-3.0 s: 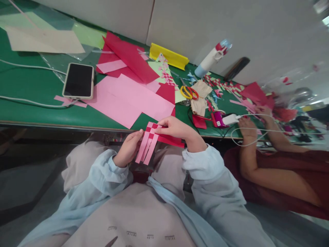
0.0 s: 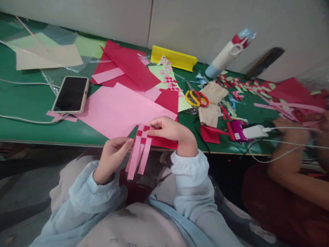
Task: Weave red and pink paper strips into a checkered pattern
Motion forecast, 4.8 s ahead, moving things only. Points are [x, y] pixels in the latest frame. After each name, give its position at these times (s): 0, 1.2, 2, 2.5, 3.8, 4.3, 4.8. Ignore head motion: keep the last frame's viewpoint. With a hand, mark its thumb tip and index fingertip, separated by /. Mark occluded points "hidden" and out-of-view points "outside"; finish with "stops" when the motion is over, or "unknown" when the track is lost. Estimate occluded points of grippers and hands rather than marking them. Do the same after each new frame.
red and pink woven paper piece: [142, 141] [142, 141] [135, 140] [136, 142] [136, 143] [136, 142] [135, 130]
left hand: [135, 140]/[136, 144] [136, 140]/[137, 141] [141, 144]/[142, 145] [141, 144]/[142, 147] [133, 136]/[141, 145] [133, 138]/[141, 145] [119, 138]/[130, 125]
right hand: [144, 135]/[154, 135] [143, 134]/[157, 133] [146, 142]/[140, 129] [147, 144]/[141, 132] [139, 131]/[144, 136] [137, 130]/[142, 135] [145, 123]/[142, 130]

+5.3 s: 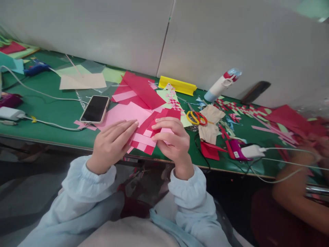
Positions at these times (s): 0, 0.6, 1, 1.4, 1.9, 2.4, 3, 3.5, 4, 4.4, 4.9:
left hand: [131, 138]/[141, 123] [127, 135]/[140, 125] [133, 149]/[139, 139] [139, 149]/[142, 144] [138, 145]/[141, 140] [140, 135]/[144, 132] [142, 132]/[143, 117] [135, 132]/[140, 129] [134, 135]/[139, 131] [134, 135]/[139, 132] [133, 136]/[138, 133]
right hand: [157, 134]/[153, 141] [154, 132]/[148, 138] [155, 139]/[151, 144] [159, 143]/[151, 146] [155, 144]/[148, 144] [146, 145]/[146, 142] [149, 138]/[150, 139] [152, 142]/[156, 139] [157, 143]/[157, 143] [159, 138]/[160, 142] [158, 140]/[162, 144]

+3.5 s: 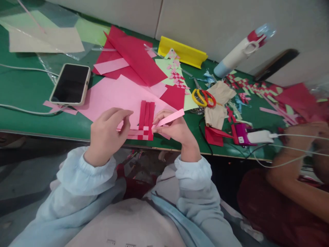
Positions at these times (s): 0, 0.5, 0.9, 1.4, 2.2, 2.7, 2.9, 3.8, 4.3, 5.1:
left hand: [126, 118]/[134, 113] [126, 121]/[132, 115] [126, 121]/[132, 116] [125, 122]/[131, 118] [127, 135]/[136, 137] [128, 136]/[136, 138] [130, 137]/[138, 136] [131, 139]/[139, 138] [131, 139]/[139, 138] [127, 134]/[132, 133]
right hand: [149, 130]/[155, 125] [157, 131]/[156, 131] [159, 125]/[160, 129] [158, 128]/[161, 131] [158, 129]/[160, 130] [158, 127]/[159, 129] [160, 124]/[161, 131] [160, 126]/[163, 132] [161, 123]/[164, 128] [160, 125]/[162, 125]

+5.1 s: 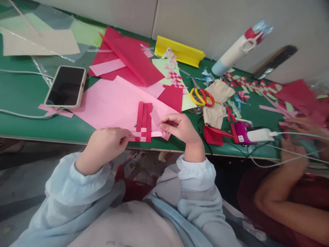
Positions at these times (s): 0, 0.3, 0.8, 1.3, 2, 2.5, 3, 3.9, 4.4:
left hand: [124, 136]/[130, 135] [121, 133]/[127, 133] [122, 132]/[127, 133] [136, 147]/[142, 140] [148, 151]/[148, 139] [147, 152]/[148, 140] [137, 143]/[137, 137] [135, 140]/[140, 137] [136, 139]/[141, 136]
right hand: [157, 126]/[160, 126] [158, 124]/[160, 127] [156, 122]/[160, 129] [153, 127]/[154, 129] [155, 129]/[160, 136] [150, 131]/[156, 137] [152, 133]/[156, 138] stops

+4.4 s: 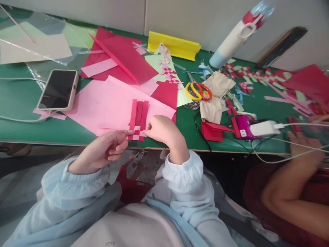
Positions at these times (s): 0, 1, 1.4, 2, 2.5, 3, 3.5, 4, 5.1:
left hand: [127, 139]/[133, 135] [126, 137]/[132, 134] [126, 136]/[133, 133] [128, 137]/[134, 132] [123, 136]/[125, 131] [133, 139]/[132, 132] [133, 138]/[135, 132] [130, 139]/[133, 131] [131, 135]/[125, 140]
right hand: [147, 131]/[149, 134] [145, 127]/[149, 133] [142, 130]/[147, 134] [141, 131]/[146, 133] [142, 131]/[145, 133] [139, 132]/[146, 137] [141, 126]/[148, 134] [139, 122]/[142, 128] [139, 121]/[141, 127]

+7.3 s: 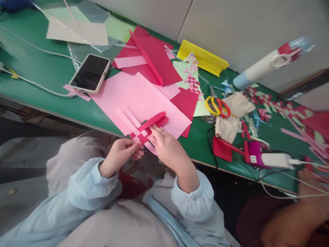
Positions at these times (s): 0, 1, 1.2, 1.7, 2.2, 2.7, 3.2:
left hand: [146, 143]/[142, 149] [140, 143]/[135, 149] [139, 141]/[134, 148] [133, 138]/[123, 149] [135, 139]/[134, 137] stops
right hand: [152, 138]/[150, 128] [150, 139]/[147, 130] [147, 141]/[145, 132] [148, 138]/[146, 128] [149, 138]/[146, 128] [147, 140]/[144, 129] [145, 141]/[142, 133]

